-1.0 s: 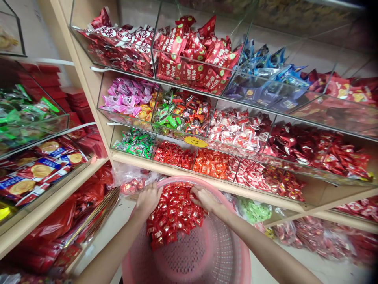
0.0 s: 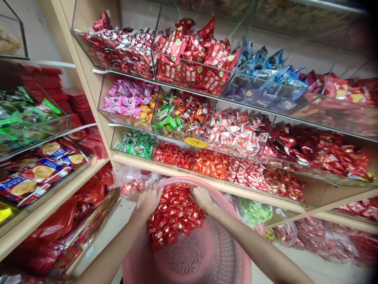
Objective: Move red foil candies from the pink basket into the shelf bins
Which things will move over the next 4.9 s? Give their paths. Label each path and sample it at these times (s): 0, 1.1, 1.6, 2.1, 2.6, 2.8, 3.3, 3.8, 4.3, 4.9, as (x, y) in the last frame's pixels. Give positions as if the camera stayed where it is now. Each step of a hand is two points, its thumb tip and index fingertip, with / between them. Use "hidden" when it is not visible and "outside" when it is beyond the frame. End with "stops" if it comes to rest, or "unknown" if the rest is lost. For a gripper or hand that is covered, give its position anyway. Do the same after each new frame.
handful of red foil candies: hidden hidden hidden hidden hidden (192, 194) (195, 194) (194, 194) (186, 154) (186, 155)

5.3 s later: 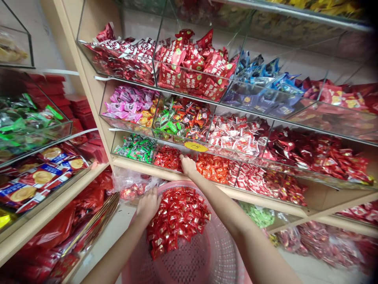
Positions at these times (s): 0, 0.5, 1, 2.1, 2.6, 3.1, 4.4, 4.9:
handful of red foil candies: hidden hidden hidden hidden hidden hidden (187, 183) (191, 194)
right hand: (185, 161)/(181, 157) (184, 169)/(179, 161) (190, 194)/(189, 189) (186, 190)/(187, 187) (177, 194)/(178, 190) (178, 194)/(181, 192) (186, 186)/(185, 183) (190, 195)/(187, 195)

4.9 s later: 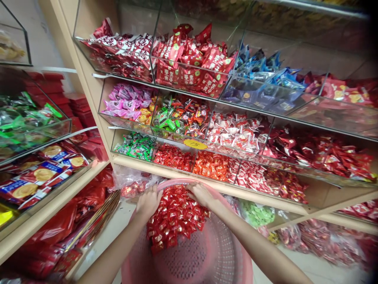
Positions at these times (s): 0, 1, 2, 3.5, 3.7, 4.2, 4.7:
handful of red foil candies: (191, 192) (189, 191) (184, 162) hidden hidden hidden hidden
right hand: (189, 193)/(187, 193) (186, 192)/(184, 190) (185, 165)/(184, 166) (173, 212)/(175, 211) (174, 214)/(174, 214) (179, 207)/(178, 209) (171, 212)/(172, 210)

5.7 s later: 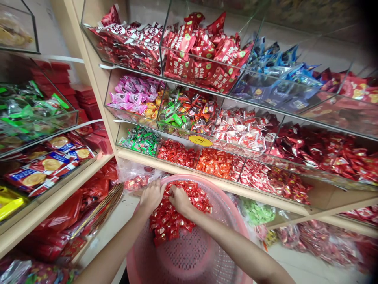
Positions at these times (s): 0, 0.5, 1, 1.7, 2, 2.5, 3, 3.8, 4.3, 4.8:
handful of red foil candies: (171, 194) (180, 170) (186, 156) (181, 157) (180, 157) (181, 157) (181, 155) hidden hidden hidden
left hand: (164, 184)/(159, 182) (165, 185)/(159, 183) (164, 184)/(159, 183) (165, 185)/(160, 183) (165, 185)/(159, 182) (164, 185)/(159, 181) (164, 183)/(159, 183) (160, 178)/(160, 182) stops
right hand: (174, 198)/(170, 194) (179, 172)/(178, 172) (183, 163)/(183, 157) (174, 163)/(179, 158) (178, 162)/(178, 157) (177, 162)/(179, 156) (178, 159)/(180, 155) (168, 199)/(165, 195) (174, 187)/(175, 182) (181, 194)/(186, 188)

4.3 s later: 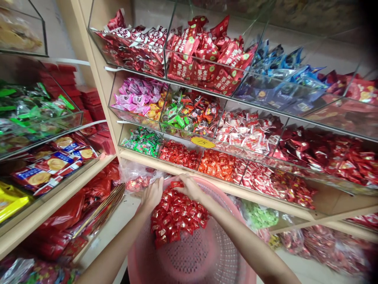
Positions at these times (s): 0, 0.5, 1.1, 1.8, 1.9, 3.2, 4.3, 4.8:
handful of red foil candies: hidden hidden (174, 228) (158, 231) (159, 230) (189, 152) (182, 160) hidden
right hand: (175, 188)/(176, 183) (183, 195)/(187, 189) (174, 244)/(174, 233) (155, 240)/(157, 230) (154, 240)/(158, 227) (187, 156)/(185, 155) (177, 165)/(180, 164) (177, 163)/(181, 167)

